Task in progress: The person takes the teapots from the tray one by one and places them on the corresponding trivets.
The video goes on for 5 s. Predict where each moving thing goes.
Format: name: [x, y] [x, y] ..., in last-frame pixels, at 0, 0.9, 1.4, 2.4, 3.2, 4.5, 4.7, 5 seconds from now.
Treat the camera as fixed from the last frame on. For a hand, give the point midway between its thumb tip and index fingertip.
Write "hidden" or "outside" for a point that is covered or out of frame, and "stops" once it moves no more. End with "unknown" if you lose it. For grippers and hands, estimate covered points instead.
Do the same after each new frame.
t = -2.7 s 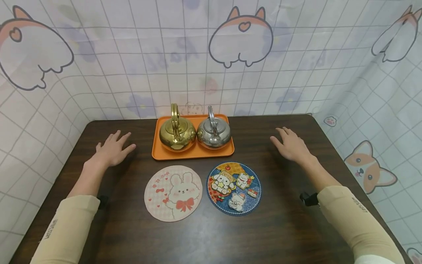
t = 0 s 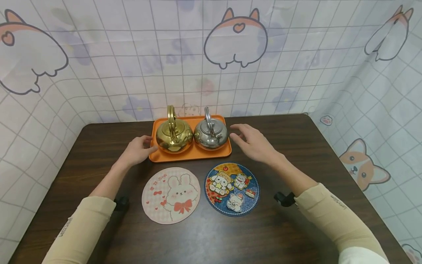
right hand: [229, 131] [209, 135] [199, 142] [187, 137] [176, 134] [173, 133] stops

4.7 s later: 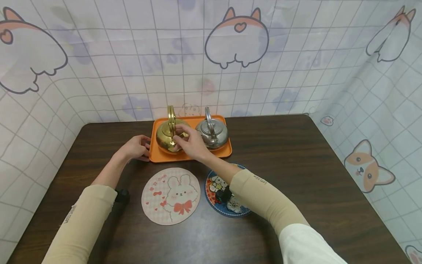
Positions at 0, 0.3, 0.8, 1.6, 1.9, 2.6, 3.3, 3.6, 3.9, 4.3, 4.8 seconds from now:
gold teapot: [173, 136] [173, 136] [172, 138] [172, 139] [172, 140] [171, 144] [172, 150] [172, 153] [171, 155] [170, 157] [169, 162]
right hand: [173, 132] [173, 132] [172, 134] [172, 136] [172, 137] [172, 142] [175, 150] [175, 154] [175, 156] [173, 159] [172, 163]

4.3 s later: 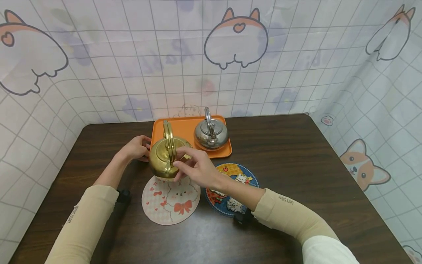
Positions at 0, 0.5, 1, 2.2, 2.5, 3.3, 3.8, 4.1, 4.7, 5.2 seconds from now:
gold teapot: [170, 158] [169, 162] [167, 169] [168, 182] stops
right hand: [173, 159] [172, 164] [170, 170] [169, 181] [169, 185] [174, 185] [185, 174] [193, 166] [206, 147] [214, 138]

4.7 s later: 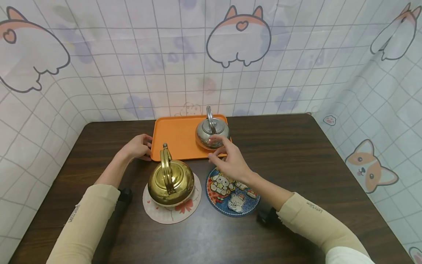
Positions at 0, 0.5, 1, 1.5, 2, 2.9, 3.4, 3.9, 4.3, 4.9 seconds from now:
right hand: [208, 147] [215, 137] [218, 135] [215, 135] [212, 133] [211, 133] [212, 133] [214, 131] [216, 129] [218, 130]

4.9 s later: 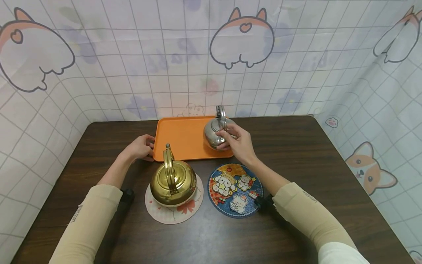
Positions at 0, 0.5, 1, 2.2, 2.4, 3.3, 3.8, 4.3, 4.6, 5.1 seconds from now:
silver teapot: [220, 134] [223, 135] [228, 137] [234, 142] [235, 143] [237, 148] [237, 150] [235, 157] [235, 162] [234, 169]
right hand: [220, 131] [223, 132] [227, 133] [235, 140] [236, 141] [239, 147] [240, 150] [239, 158] [240, 162] [238, 168]

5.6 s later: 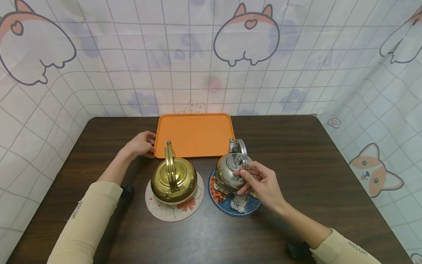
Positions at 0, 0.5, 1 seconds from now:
right hand: [239, 171] [238, 176] [236, 183]

